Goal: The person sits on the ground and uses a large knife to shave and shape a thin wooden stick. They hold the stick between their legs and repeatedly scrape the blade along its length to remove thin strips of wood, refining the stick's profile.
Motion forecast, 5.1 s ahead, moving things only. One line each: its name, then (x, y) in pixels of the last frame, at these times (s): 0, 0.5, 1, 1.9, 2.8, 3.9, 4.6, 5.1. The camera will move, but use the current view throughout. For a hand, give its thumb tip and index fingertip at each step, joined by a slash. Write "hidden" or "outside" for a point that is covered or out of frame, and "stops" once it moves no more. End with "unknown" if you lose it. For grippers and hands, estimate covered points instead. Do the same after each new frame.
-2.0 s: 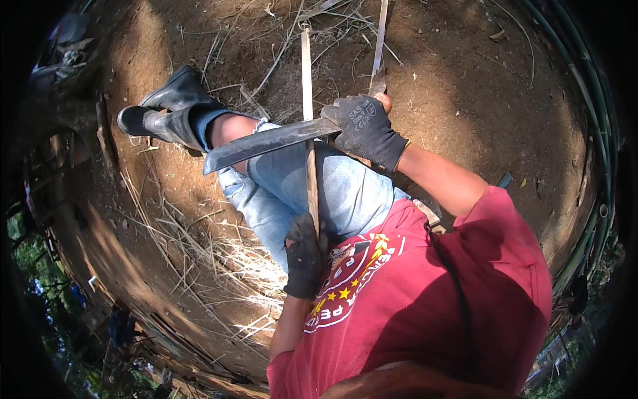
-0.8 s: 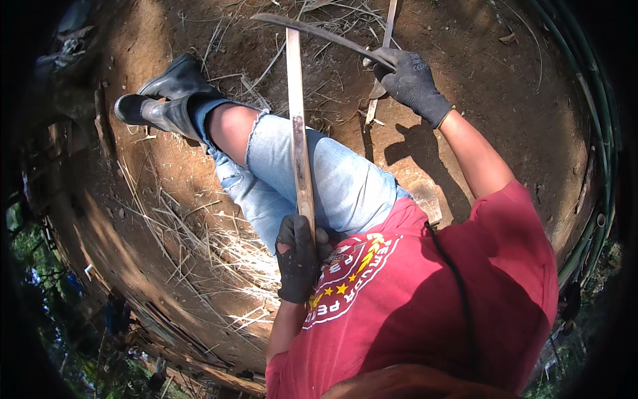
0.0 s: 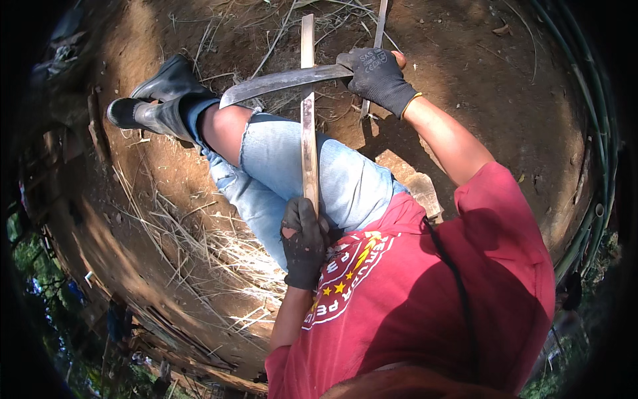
large knife with wooden handle: (309, 75) (386, 5) (290, 152) (326, 49) (314, 64) (287, 150) (346, 6) (288, 137)
thin flat bamboo stick: (309, 135) (309, 160) (298, 122) (313, 134) (308, 142) (293, 130) (299, 147) (294, 119)
left hand: (312, 202)/(315, 212) (304, 238)/(311, 249) (301, 172)/(315, 180) (308, 202)/(320, 215) (316, 220)/(314, 222) (293, 187)/(310, 198) (322, 228)/(315, 227) (292, 159)/(305, 171)
right hand: (351, 78)/(343, 63) (406, 21)/(408, 17) (337, 148)/(322, 124) (362, 62)/(358, 49) (350, 68)/(348, 56) (328, 144)/(321, 129) (369, 20)/(373, 16) (342, 134)/(329, 116)

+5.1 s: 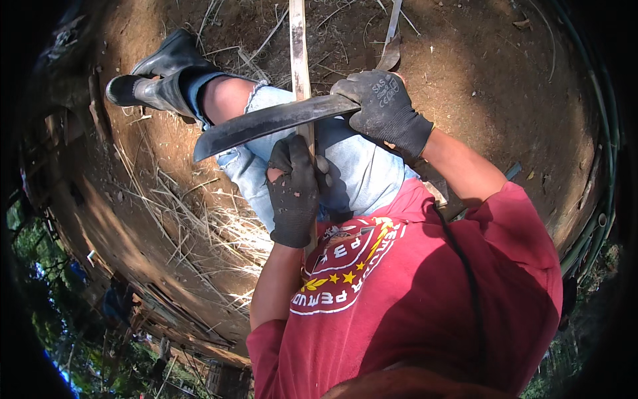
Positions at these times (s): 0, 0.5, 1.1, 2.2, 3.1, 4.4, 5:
large knife with wooden handle: (294, 114) (286, 113) (292, 82) (309, 52) (310, 33) (342, 35) outside
thin flat bamboo stick: (302, 95) (293, 91) (289, 105) (315, 104) (317, 115) stops
left hand: (298, 137)/(311, 150) (291, 138)/(312, 149) (286, 141)/(309, 156) (309, 184)/(316, 195) (313, 197)/(321, 209) stops
right hand: (352, 113)/(339, 93) (334, 108)/(322, 87) (332, 66)/(326, 50) (349, 55)/(345, 42) (352, 40)/(340, 20) (382, 60)/(372, 43) (376, 10)/(382, 7)

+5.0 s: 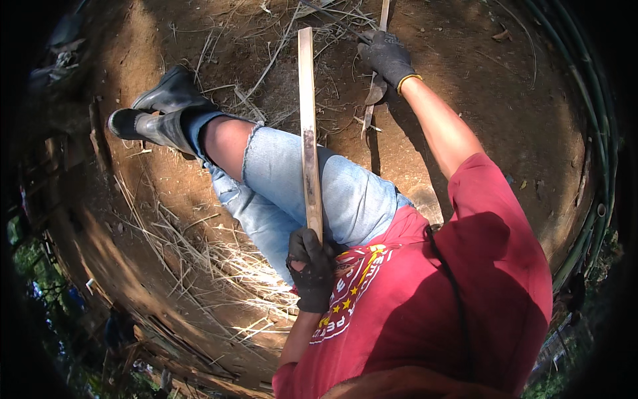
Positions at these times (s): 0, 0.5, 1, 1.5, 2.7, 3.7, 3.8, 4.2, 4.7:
large knife with wooden handle: (344, 25) (339, 23) (345, 2) (325, 20) (286, 110) (299, 38) (303, 45) (313, 27) (299, 55)
thin flat bamboo stick: (310, 155) (314, 139) (318, 138) (321, 146) (308, 143) (310, 137) stops
left hand: (307, 231)/(319, 240) (308, 215)/(315, 226) (309, 215)/(313, 224) (307, 213)/(313, 226) (314, 220)/(311, 219) (308, 211)/(316, 222) stops
right hand: (359, 44)/(365, 40) (341, 18)/(338, 30) (348, 3)/(350, 20) (338, 27)/(352, 38) (311, 98)/(327, 98) (318, 47)/(329, 51) (321, 57)/(337, 67) (330, 36)/(342, 44) (319, 62)/(336, 71)

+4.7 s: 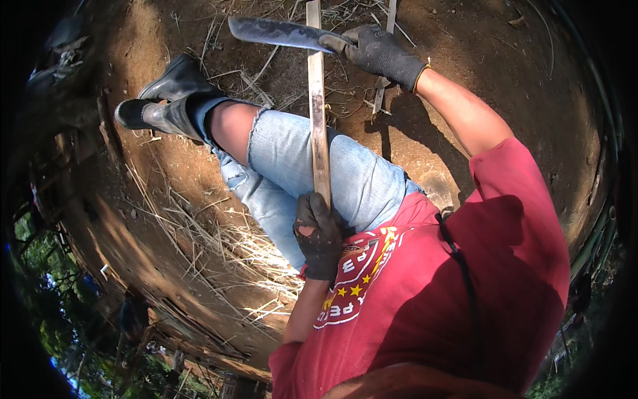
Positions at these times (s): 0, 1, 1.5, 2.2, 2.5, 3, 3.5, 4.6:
large knife with wooden handle: (304, 37) outside (288, 55) (289, 68) (302, 16) (296, 38) (296, 134) (306, 45)
thin flat bamboo stick: (318, 120) (315, 126) (311, 131) (315, 127) (314, 127) (315, 128) (314, 120) (314, 106)
left hand: (314, 196)/(323, 205) (321, 216)/(324, 212) (317, 203)/(325, 208) (319, 196)/(329, 208) (326, 205)/(326, 204) (324, 211)/(326, 206) (324, 208)/(324, 204) (322, 190)/(322, 195)
right hand: (325, 43)/(345, 52) outside (310, 58)/(336, 61) (310, 71)/(337, 69) (315, 34)/(333, 32) (313, 52)/(333, 55) (325, 120)/(344, 109) (323, 57)/(338, 59)

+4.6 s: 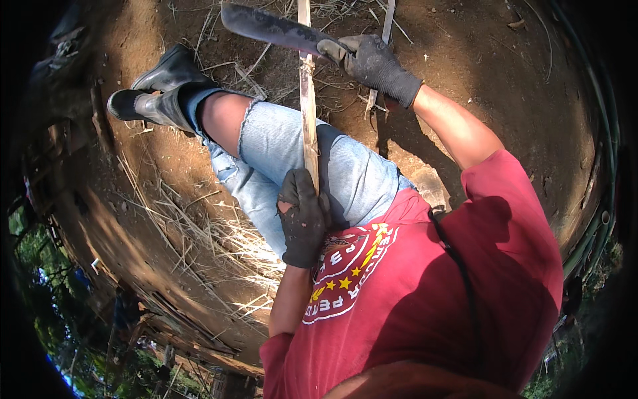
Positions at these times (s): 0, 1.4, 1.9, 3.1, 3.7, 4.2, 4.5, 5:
large knife with wooden handle: (302, 38) (289, 114) (320, 9) (301, 23) (296, 109) (314, 7) (270, 87) (259, 99)
thin flat bamboo stick: (308, 100) (305, 94) (311, 94) (309, 93) (306, 92) (300, 103) (291, 109) (284, 113)
left hand: (313, 185)/(313, 190) (305, 163)/(316, 176) (310, 164)/(319, 174) (307, 164)/(320, 177) (304, 160)/(317, 176) (295, 163)/(317, 175) (289, 161)/(313, 172) (286, 166)/(306, 172)
right hand: (319, 51)/(333, 53) (325, 99)/(330, 93) (343, 5)/(348, 11) (328, 36)/(339, 34) (328, 97)/(342, 85) (328, 19)/(340, 19) (305, 70)/(324, 63) (299, 93)/(316, 83)

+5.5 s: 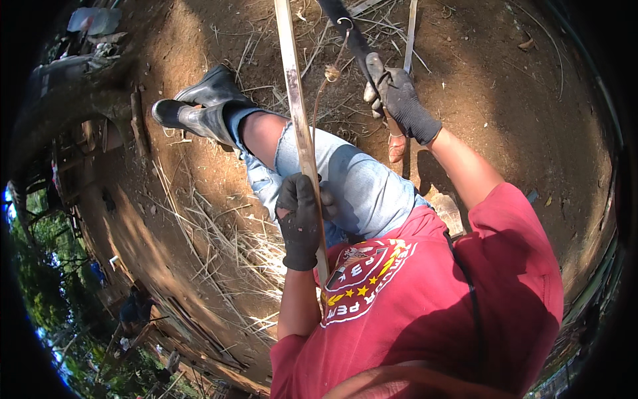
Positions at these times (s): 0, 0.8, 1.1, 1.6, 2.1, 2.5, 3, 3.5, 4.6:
large knife with wooden handle: (357, 45) (395, 86) (387, 72) (360, 98) stops
thin flat bamboo stick: (299, 120) (198, 146) (196, 147) (234, 164) (270, 146) (301, 159) (344, 83) (381, 70) (392, 80)
left hand: (302, 176)/(315, 182) (227, 207)/(252, 217) (235, 203)/(254, 220) (267, 204)/(283, 222) (269, 187)/(270, 180) (240, 204)/(252, 192) (206, 293)/(207, 315) (345, 150)/(342, 128) (342, 196)/(344, 180)
right hand: (367, 69)/(374, 91) (402, 105)/(408, 101) (370, 85)/(373, 74) (209, 127)/(212, 119) (257, 111)/(258, 113) (296, 85)/(292, 86) (440, 30)/(427, 22) (407, 55)/(373, 41) outside

